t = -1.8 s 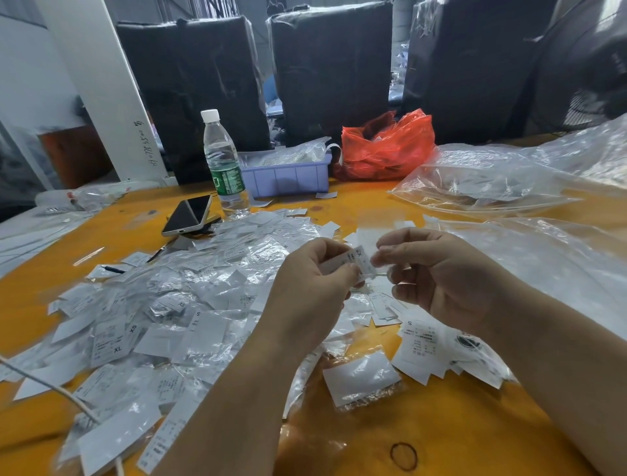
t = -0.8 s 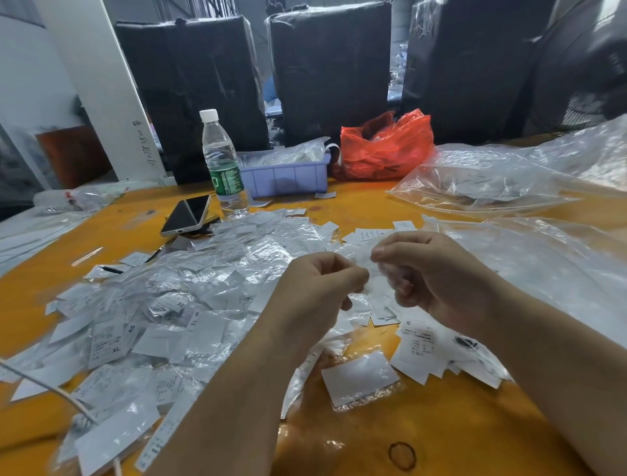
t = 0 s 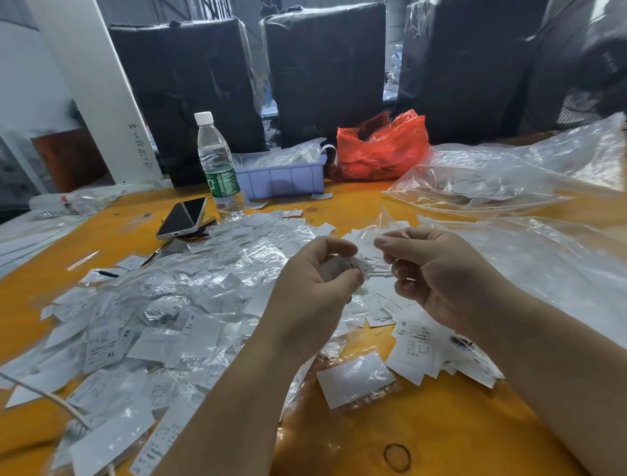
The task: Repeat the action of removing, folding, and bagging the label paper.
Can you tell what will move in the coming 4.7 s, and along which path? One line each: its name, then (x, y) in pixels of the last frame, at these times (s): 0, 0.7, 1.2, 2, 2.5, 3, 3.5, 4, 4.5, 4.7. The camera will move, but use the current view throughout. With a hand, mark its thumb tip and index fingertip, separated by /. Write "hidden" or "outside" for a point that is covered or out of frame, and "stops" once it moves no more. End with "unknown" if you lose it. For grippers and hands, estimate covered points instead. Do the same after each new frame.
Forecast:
small white printed label: (340, 268) (348, 269) (347, 258) (365, 257) (344, 248) hidden hidden hidden hidden hidden
small clear plastic sleeve: (382, 238) (375, 239) (373, 245) (363, 256) (343, 245) hidden hidden hidden hidden hidden
white printed XL label: hidden hidden hidden hidden hidden hidden hidden (364, 292) (372, 258) (375, 254)
left hand: (360, 270)/(362, 251) (360, 282)/(352, 244) (362, 275)/(355, 249) (343, 266)/(362, 262) (324, 250)/(321, 259) (333, 299)/(341, 286) (344, 294)/(362, 275) (388, 295)/(373, 271) (356, 280)/(350, 252) (383, 270)/(359, 242)
right hand: (372, 247)/(374, 250) (363, 258)/(366, 262) (356, 265)/(354, 270) (352, 271)/(349, 272) (359, 267)/(357, 259) (368, 304)/(363, 282) (379, 271)/(361, 266) (372, 282)/(352, 259) (393, 255)/(377, 237) (400, 261)/(379, 238)

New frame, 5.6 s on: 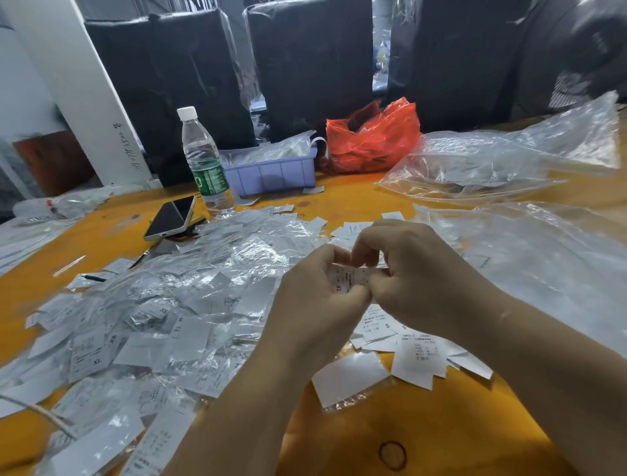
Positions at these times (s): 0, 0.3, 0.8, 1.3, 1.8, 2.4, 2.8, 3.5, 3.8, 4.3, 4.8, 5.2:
white printed XL label: (351, 279) (367, 287) (393, 299) (388, 298) (386, 290) hidden hidden hidden hidden (282, 262) (287, 262) hidden
small clear plastic sleeve: hidden hidden hidden hidden hidden (360, 252) (350, 257) (356, 262) (328, 246) (309, 243) (317, 243) (324, 240)
left hand: (369, 283)/(371, 265) (367, 286)/(375, 270) (398, 294)/(401, 282) (393, 294)/(396, 283) (391, 287)/(400, 257) (357, 259)/(367, 268) (340, 230)/(351, 258) (347, 273)/(350, 279) (322, 255)/(326, 259) (308, 247)/(310, 247) (313, 247)/(315, 246) (333, 255)/(333, 261)
right hand: (373, 268)/(353, 268) (407, 262)/(387, 263) (477, 298)/(451, 293) (483, 300)/(458, 281) (417, 283)/(402, 262) (364, 234)/(347, 224) (355, 232)/(340, 224) (391, 252)/(361, 238) (369, 248)/(359, 267) (327, 287)/(321, 300) (391, 285)/(371, 276) (328, 250)/(354, 278)

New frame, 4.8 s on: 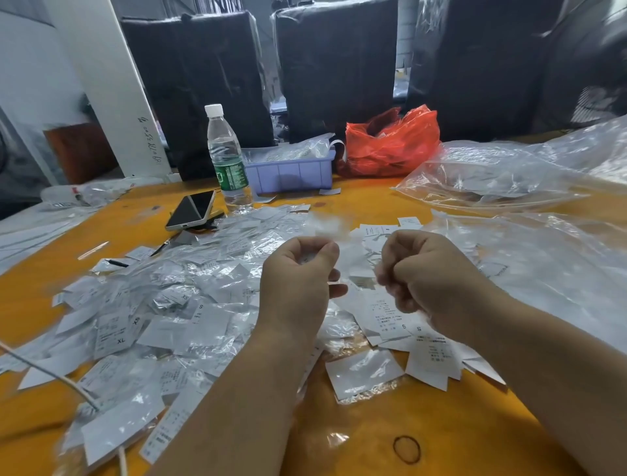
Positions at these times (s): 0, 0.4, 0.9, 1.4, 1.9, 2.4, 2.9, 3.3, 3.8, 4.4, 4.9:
white printed XL label: (308, 257) hidden hidden hidden hidden (358, 259) (355, 259) (358, 270) (362, 284) (355, 272) (351, 262)
small clear plastic sleeve: (338, 240) (347, 238) (356, 248) (360, 245) (367, 242) (398, 223) (391, 234) (404, 288) (404, 258) (373, 240) (395, 227)
left hand: (334, 244)/(336, 243) (354, 253)/(354, 259) (340, 241)/(344, 255) (362, 250)/(365, 269) (349, 243)/(358, 259) (350, 259)/(358, 251) (339, 260)/(347, 244) (381, 243)/(376, 275) (364, 268)/(368, 277) (370, 268)/(377, 278) (355, 264)/(356, 253)
right hand: (408, 286)/(391, 275) (351, 247)/(374, 276) (396, 265)/(383, 254) (359, 269)/(375, 274) (366, 262)/(375, 263) (388, 240)/(395, 246) (388, 246)/(391, 254) (381, 294)/(402, 297) (380, 245)/(404, 266) (363, 255)/(365, 260) (374, 244)/(394, 251)

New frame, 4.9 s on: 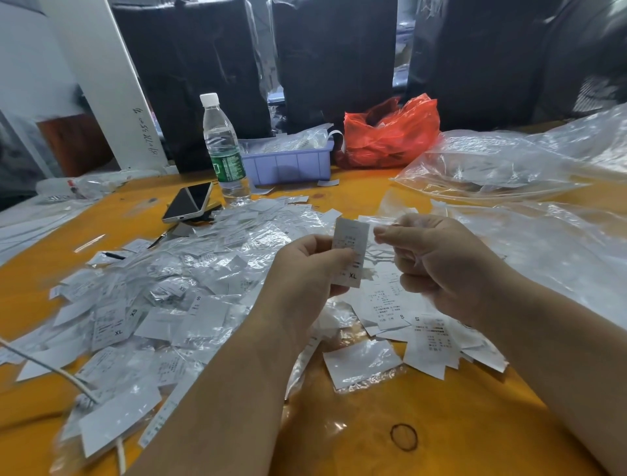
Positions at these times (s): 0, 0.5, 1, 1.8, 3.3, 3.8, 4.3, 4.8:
white printed XL label: (349, 252) (341, 235) (348, 243) (348, 250) (347, 256) stops
left hand: (353, 254)/(354, 243) (342, 247)/(351, 237) (355, 250)/(358, 255) (353, 256)/(353, 273) (349, 266)/(346, 268) (347, 264)/(337, 265) (349, 264)/(339, 269) (353, 265)/(345, 280)
right hand: (372, 234)/(393, 241) (371, 235)/(372, 239) (374, 228)/(381, 240) (374, 235)/(385, 247) (365, 247)/(383, 259) (367, 246)/(381, 253) (365, 240)/(381, 256) (370, 233)/(382, 250)

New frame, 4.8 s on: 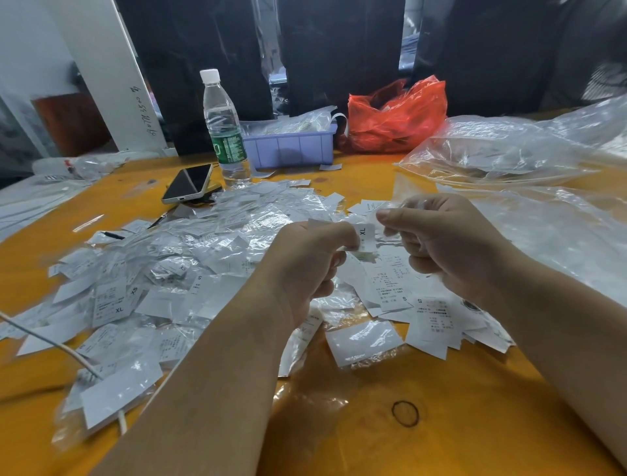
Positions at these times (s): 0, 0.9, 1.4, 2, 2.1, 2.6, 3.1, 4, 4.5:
white printed XL label: (356, 236) (352, 235) (348, 222) (356, 229) (356, 229) (353, 225) (351, 223) (343, 227) (338, 215)
small clear plastic sleeve: (402, 199) (392, 202) (392, 200) (404, 198) (403, 198) (402, 196) (399, 197) (388, 204) (379, 207)
left hand: (357, 245)/(350, 258) (352, 245)/(337, 250) (353, 228)/(350, 243) (363, 237)/(353, 246) (362, 235)/(353, 245) (358, 231)/(360, 238) (355, 230)/(352, 236) (361, 232)/(354, 242) (356, 216)/(347, 225)
right hand: (375, 213)/(386, 231) (366, 232)/(380, 241) (369, 230)/(376, 234) (376, 214)/(386, 229) (374, 220)/(384, 230) (377, 225)/(391, 225) (374, 227)/(397, 228) (367, 227)/(371, 237) (365, 230)/(372, 238)

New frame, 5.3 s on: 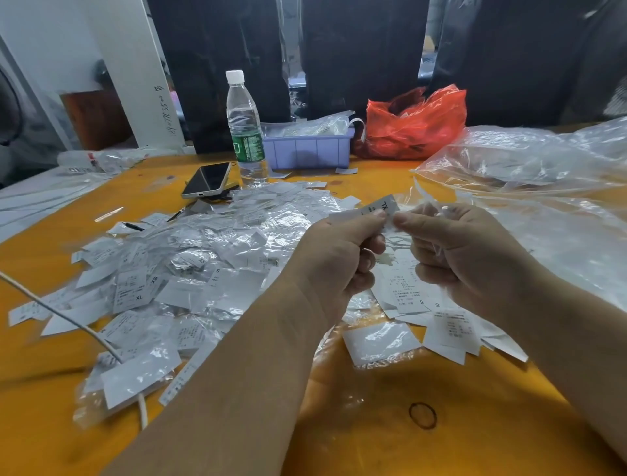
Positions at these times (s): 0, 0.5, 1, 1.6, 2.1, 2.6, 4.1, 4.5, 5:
white printed XL label: (369, 213) (362, 217) (369, 214) (387, 221) (384, 219) (394, 216) hidden hidden hidden
small clear plastic sleeve: (416, 204) (408, 203) (413, 205) (404, 210) (405, 206) (413, 204) hidden hidden hidden
left hand: (385, 216)/(385, 225) (384, 230)/(381, 249) (380, 208)/(399, 226) (379, 201)/(419, 214) (369, 199)/(400, 210) (370, 204)/(402, 210) (299, 240)/(295, 227) (313, 222)/(314, 210) (406, 219)/(399, 250)
right hand: (392, 223)/(412, 237) (387, 223)/(396, 233) (388, 226)/(400, 237) (390, 221)/(377, 229) (394, 213)/(387, 222) (398, 212)/(387, 220) (375, 311)/(395, 282) (385, 280)/(394, 272) (385, 250)/(378, 251)

